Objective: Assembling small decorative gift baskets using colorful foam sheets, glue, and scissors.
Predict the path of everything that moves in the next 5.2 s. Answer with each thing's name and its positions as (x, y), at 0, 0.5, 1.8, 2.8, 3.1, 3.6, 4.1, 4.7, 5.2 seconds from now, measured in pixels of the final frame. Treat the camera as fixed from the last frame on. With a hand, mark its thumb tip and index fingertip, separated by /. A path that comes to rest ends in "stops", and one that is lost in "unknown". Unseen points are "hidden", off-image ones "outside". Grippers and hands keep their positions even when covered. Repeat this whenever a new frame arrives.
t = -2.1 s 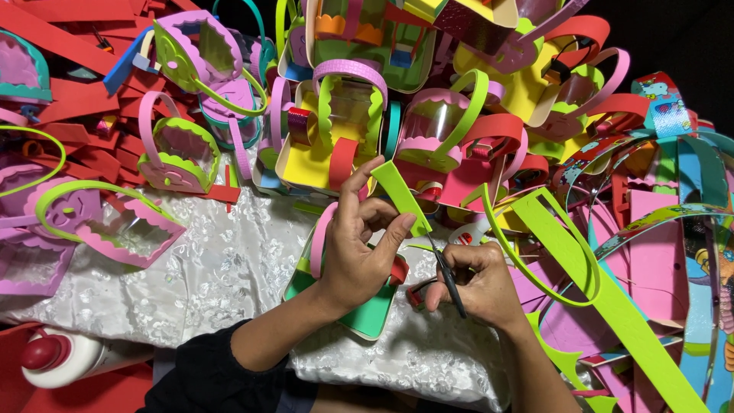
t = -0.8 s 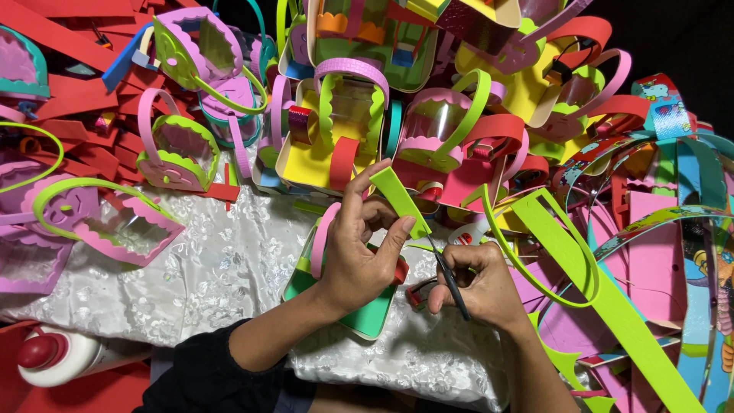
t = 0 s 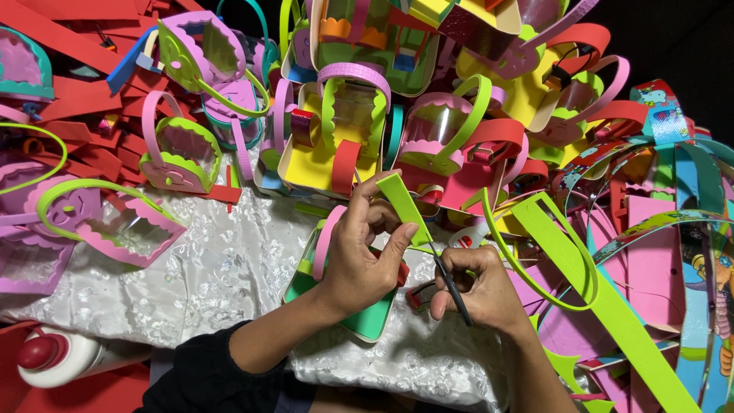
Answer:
small lime green foam strip: (405, 209) (403, 207) (420, 221) (413, 226) (417, 234) (424, 241) (426, 244) stops
left hand: (411, 226)/(395, 174) (408, 223)/(393, 173) (420, 230)/(411, 238) (402, 219)/(405, 229) (409, 225)/(408, 236) (414, 230)/(413, 242) (421, 235)/(404, 250) (408, 228)/(402, 241) (409, 227)/(406, 240)
right hand: (418, 309)/(438, 290) (414, 302)/(441, 293) (419, 304)/(458, 293) (407, 287)/(442, 287) (408, 287)/(444, 286) (408, 286)/(444, 287) (407, 298)/(465, 287) (402, 301)/(462, 288) (402, 297)/(459, 291)

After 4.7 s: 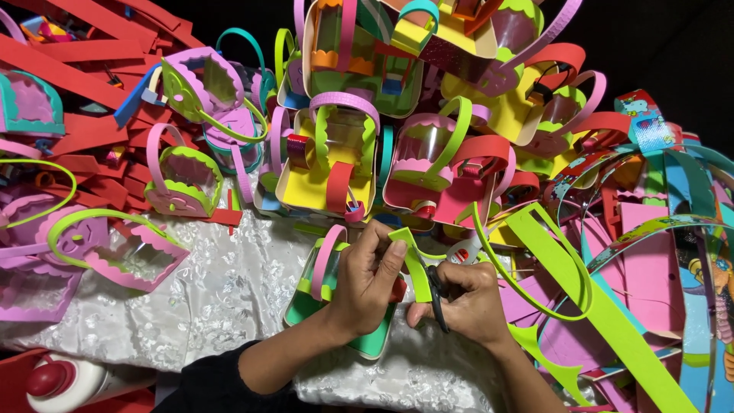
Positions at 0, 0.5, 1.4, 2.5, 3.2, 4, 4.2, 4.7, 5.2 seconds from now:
small lime green foam strip: (414, 264) (415, 262) (424, 288) (424, 284) (423, 255) (404, 230) stops
black-handled scissors: (435, 291) (436, 289) (438, 287) (492, 262) (497, 275) (441, 277) (439, 282) (440, 280) (474, 253)
left hand: (401, 244)/(396, 256) (402, 243)/(400, 256) (418, 258)/(414, 268) (425, 260)/(432, 235) (429, 263)/(426, 258) (420, 251)/(413, 259) (422, 253)/(416, 266) (420, 252)/(413, 268) (406, 255)/(402, 274)
right hand: (400, 315)/(458, 301) (399, 312)/(455, 304) (422, 294)/(453, 300) (449, 264)/(468, 256) (453, 263)/(467, 269) (413, 308)/(452, 295) (413, 312)/(457, 301) (411, 313)/(468, 303) (453, 264)/(482, 272)

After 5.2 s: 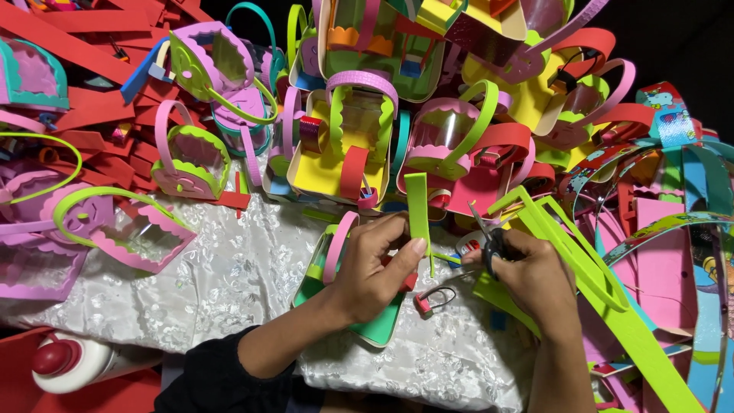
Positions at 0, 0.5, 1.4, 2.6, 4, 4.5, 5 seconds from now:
small lime green foam strip: (417, 212) (282, 198) (308, 219) hidden (434, 265) (437, 289) (433, 273)
black-handled scissors: (490, 240) (508, 279) (472, 289) stops
green tray basket with pink handle: (343, 288) (343, 288) (341, 281) (380, 260) (360, 257) stops
small white glue bottle: (473, 243) (473, 243) (473, 243) (461, 265) (520, 246) (515, 235) (513, 232)
left hand: (421, 240)/(415, 259) (291, 223)/(278, 246) (316, 295)/(327, 228) (353, 289)/(351, 221) (434, 281)/(445, 257) (426, 293)/(446, 281) (423, 281)/(436, 268)
right hand: (464, 251)/(494, 260) (527, 292)/(521, 284) outside/(706, 272) (453, 285)/(442, 260) (552, 242)/(515, 232) (513, 257)/(516, 226) (535, 233)/(526, 226)

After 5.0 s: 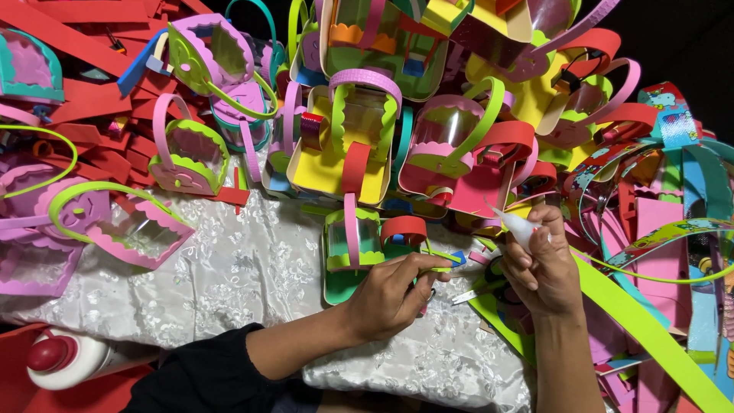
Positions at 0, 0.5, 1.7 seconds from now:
small white glue bottle: (521, 229) (531, 243) (511, 245)
right hand: (542, 231)/(532, 223) (579, 245)/(521, 232) (535, 232)/(500, 240)

